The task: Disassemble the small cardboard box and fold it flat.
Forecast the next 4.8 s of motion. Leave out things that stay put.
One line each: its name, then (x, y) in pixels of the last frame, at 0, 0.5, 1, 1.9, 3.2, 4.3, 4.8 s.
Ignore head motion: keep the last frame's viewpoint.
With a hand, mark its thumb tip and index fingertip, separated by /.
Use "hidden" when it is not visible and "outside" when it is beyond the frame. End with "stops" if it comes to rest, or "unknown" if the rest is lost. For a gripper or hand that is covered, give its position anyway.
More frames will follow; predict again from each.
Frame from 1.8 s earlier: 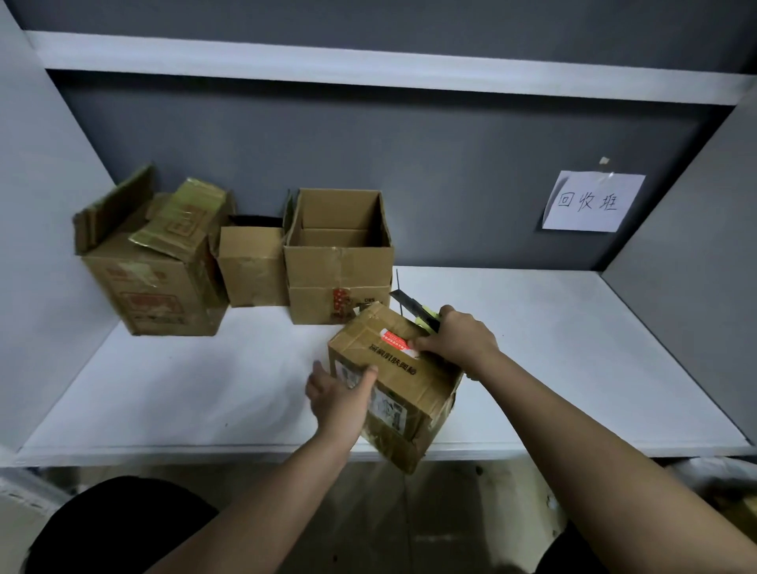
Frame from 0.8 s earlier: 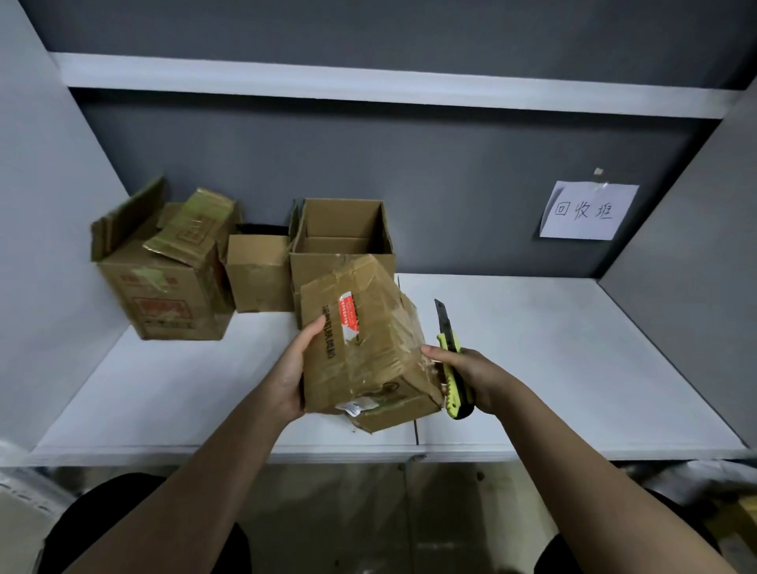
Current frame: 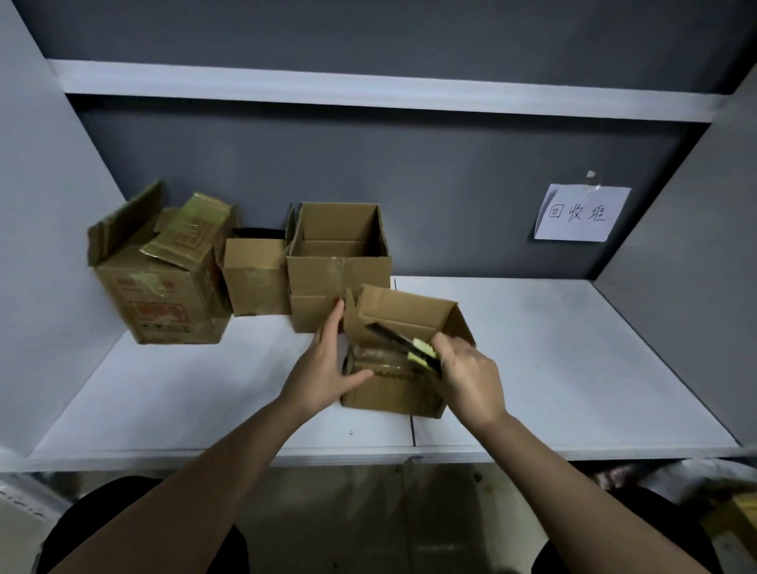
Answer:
small cardboard box with white shipping label: (402, 353) (402, 372) (399, 375) (399, 387) (402, 383) (390, 387) (390, 390)
yellow-green utility knife: (414, 350) (500, 339) (466, 355) (473, 375) (436, 337) (385, 344) (380, 344)
left hand: (374, 367)/(340, 298) (380, 389)/(384, 371) (386, 378)/(379, 336) (389, 416)/(402, 351) (399, 381)/(368, 339) (388, 381)/(368, 339) (388, 388)/(368, 338)
right hand: (434, 378)/(437, 359) (480, 343)/(484, 330) (451, 355)/(442, 359) (456, 371)/(456, 378) (420, 352)/(444, 340) (394, 342)/(389, 329) (388, 343)/(386, 332)

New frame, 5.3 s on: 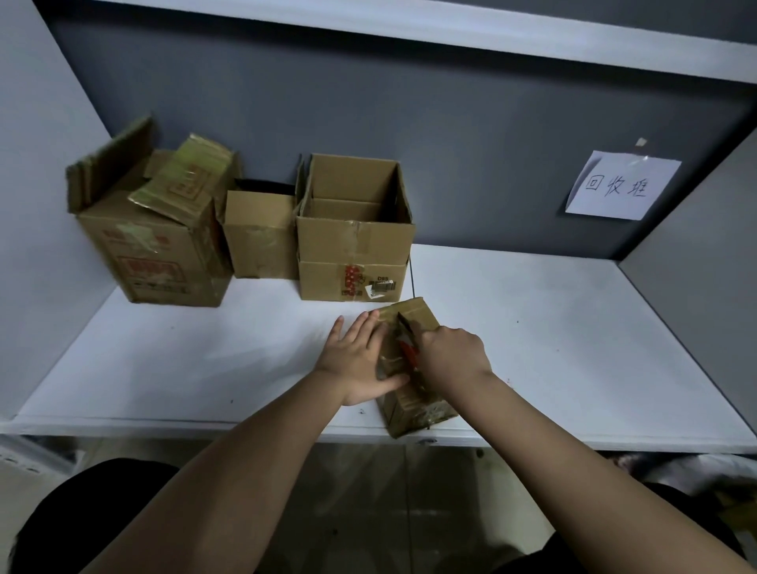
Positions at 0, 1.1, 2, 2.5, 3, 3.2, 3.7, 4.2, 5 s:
yellow-green utility knife: (409, 334) hidden (482, 415) (524, 454) (565, 411) (524, 358) (502, 341) (542, 333) (556, 354)
left hand: (406, 372)/(385, 317) (408, 374)/(386, 318) (409, 376)/(387, 320) (413, 379)/(388, 319) (415, 372)/(385, 318) (418, 368)/(383, 322) (425, 367)/(385, 321) (419, 363)/(379, 324) (338, 339)/(352, 343)
right hand: (420, 340)/(411, 313) (454, 374)/(427, 332) (493, 497)/(466, 437) (502, 458)/(468, 389) (476, 391)/(485, 374) (447, 359)/(465, 345) (428, 353)/(463, 320) (458, 329)/(473, 318) (476, 334)/(481, 332)

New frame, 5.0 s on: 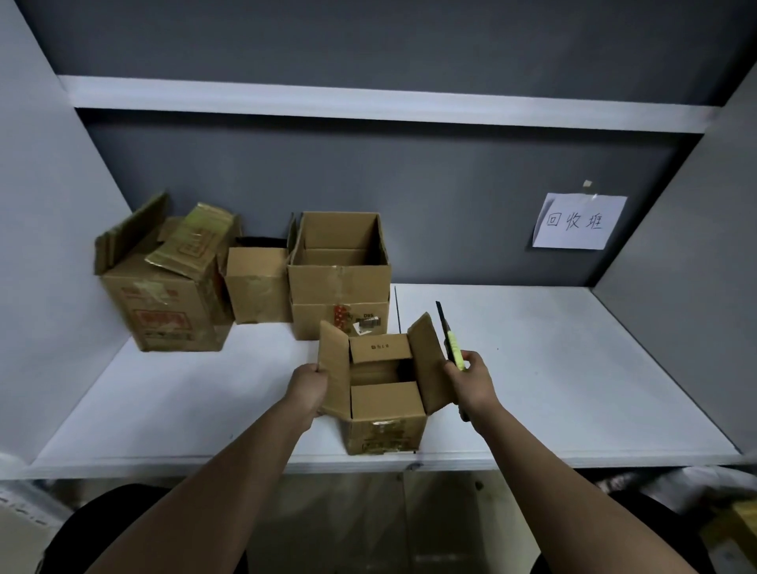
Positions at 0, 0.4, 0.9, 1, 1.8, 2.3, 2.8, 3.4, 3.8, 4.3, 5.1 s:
small cardboard box with white shipping label: (384, 388) (390, 389) (385, 400) (382, 390) (387, 385) (386, 383) (388, 375) (388, 377) (393, 363) (393, 344) (408, 328)
yellow-green utility knife: (453, 349) (440, 330) (352, 304) (317, 303) (285, 401) (288, 402) (276, 441) stops
left hand: (323, 368)/(336, 371) (356, 353)/(351, 360) (366, 321)/(363, 315) (327, 322)/(325, 317) (287, 420)/(289, 425) (285, 427)/(272, 416) (351, 346)/(352, 359) (360, 311)/(370, 327) (410, 383)/(371, 311) (419, 369)/(347, 274) (392, 402)/(342, 278)
right hand: (446, 358)/(451, 355) (431, 337)/(435, 337) (374, 295)/(367, 305) (378, 308)/(367, 317) (421, 362)/(425, 332) (435, 351)/(425, 327) (444, 351)/(438, 332) (396, 359)/(405, 345) (399, 327)/(403, 314) (401, 279)/(397, 290) (449, 307)/(459, 316)

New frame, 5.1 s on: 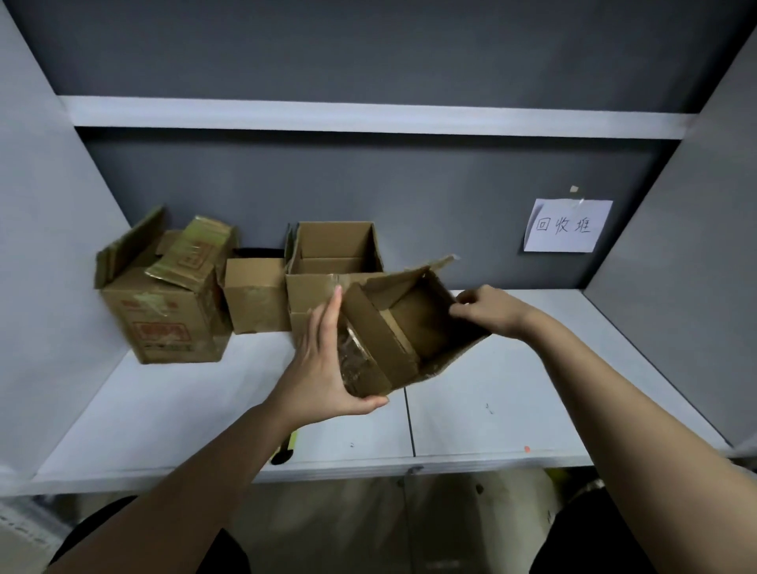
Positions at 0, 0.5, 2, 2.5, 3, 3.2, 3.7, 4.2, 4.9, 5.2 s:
small cardboard box with white shipping label: (405, 331) (403, 339) (384, 337) (378, 334) (373, 357) (366, 349) (372, 350) (400, 333) (404, 321) (409, 329)
left hand: (391, 404)/(340, 285) (376, 370)/(322, 275) (331, 312)/(299, 310) (346, 291)/(293, 287) (352, 287)/(349, 326) (332, 287)/(343, 337) (319, 296)/(352, 347) (379, 340)/(333, 316) (339, 352)/(355, 299) (334, 369)/(366, 315)
right hand: (443, 311)/(453, 319) (477, 299)/(454, 306) (430, 303)/(403, 314) (423, 319)/(406, 325) (425, 307)/(413, 334) (452, 308)/(423, 325) (405, 337)/(427, 302) (451, 330)/(442, 331) (504, 319)/(476, 313) (469, 314)/(445, 335)

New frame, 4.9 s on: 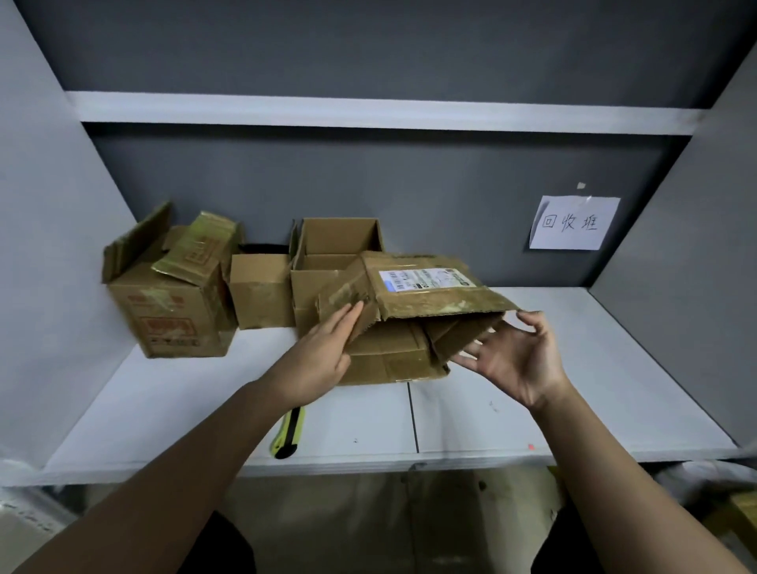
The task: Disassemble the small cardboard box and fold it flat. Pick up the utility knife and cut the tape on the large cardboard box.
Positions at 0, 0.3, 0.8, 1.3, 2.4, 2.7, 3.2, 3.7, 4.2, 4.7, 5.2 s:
small cardboard box with white shipping label: (408, 317) (414, 326) (402, 338) (405, 339) (535, 324) (533, 319) (553, 310) (554, 309) (558, 301) stops
large cardboard box with red-patterned tape: (335, 254) (335, 254) (335, 254) (335, 254) (335, 254) (335, 254) (335, 254) (335, 254) (335, 254) (335, 254) (342, 277)
left hand: (343, 347)/(360, 295) (338, 365)/(371, 311) (343, 343)/(349, 341) (347, 336)/(343, 326) (505, 324)/(504, 310) (515, 328)/(510, 311) (538, 335)/(531, 315) (545, 338)/(530, 320) (546, 324)/(536, 308) (491, 271)/(481, 268) (338, 296)/(331, 272)
right hand: (510, 316)/(481, 310) (474, 311)/(450, 332) (467, 334)/(458, 332) (470, 333)/(461, 333) (593, 325)/(594, 320) (574, 317)/(583, 312) (561, 317)/(570, 312) (547, 313)/(553, 304) (552, 295)/(554, 289) (533, 274)/(534, 283) (397, 284)/(394, 265)

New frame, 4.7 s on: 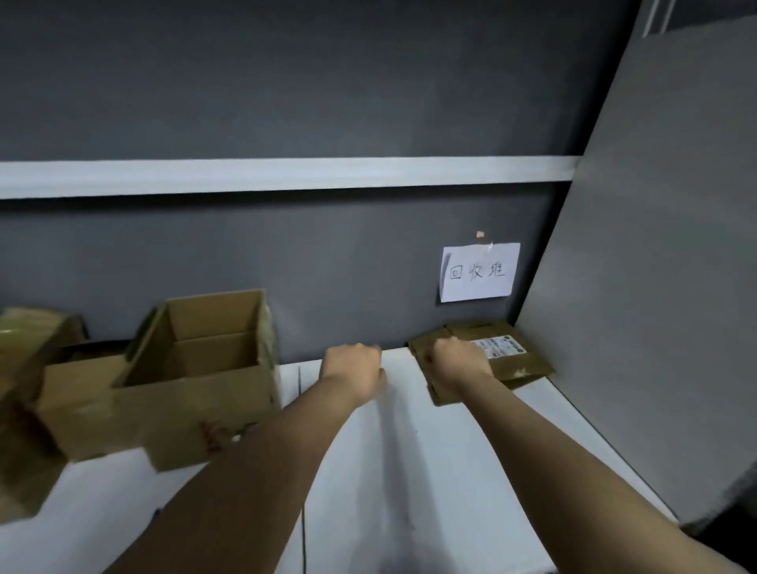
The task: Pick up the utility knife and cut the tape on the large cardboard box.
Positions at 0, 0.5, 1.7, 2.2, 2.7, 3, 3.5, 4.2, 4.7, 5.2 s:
yellow-green utility knife: outside outside outside outside outside outside outside outside outside (210, 407)
large cardboard box with red-patterned tape: (203, 376) (239, 364) (261, 416) (274, 428) (250, 408) (241, 418) (236, 417) (210, 436) stops
left hand: (379, 359)/(370, 353) (154, 438)/(150, 399) outside/(97, 567) (116, 435)/(102, 427) (162, 415)/(110, 355) (182, 460)/(172, 410) (179, 417)/(188, 379) outside outside (103, 477)/(108, 441)
right hand: (430, 354)/(435, 362) (252, 399)/(252, 369) (298, 514)/(273, 502) (273, 400)/(288, 362) (290, 455)/(311, 402) (287, 440)/(314, 395) (292, 446)/(280, 391) (225, 568)/(211, 571) outside (225, 430)/(229, 419)

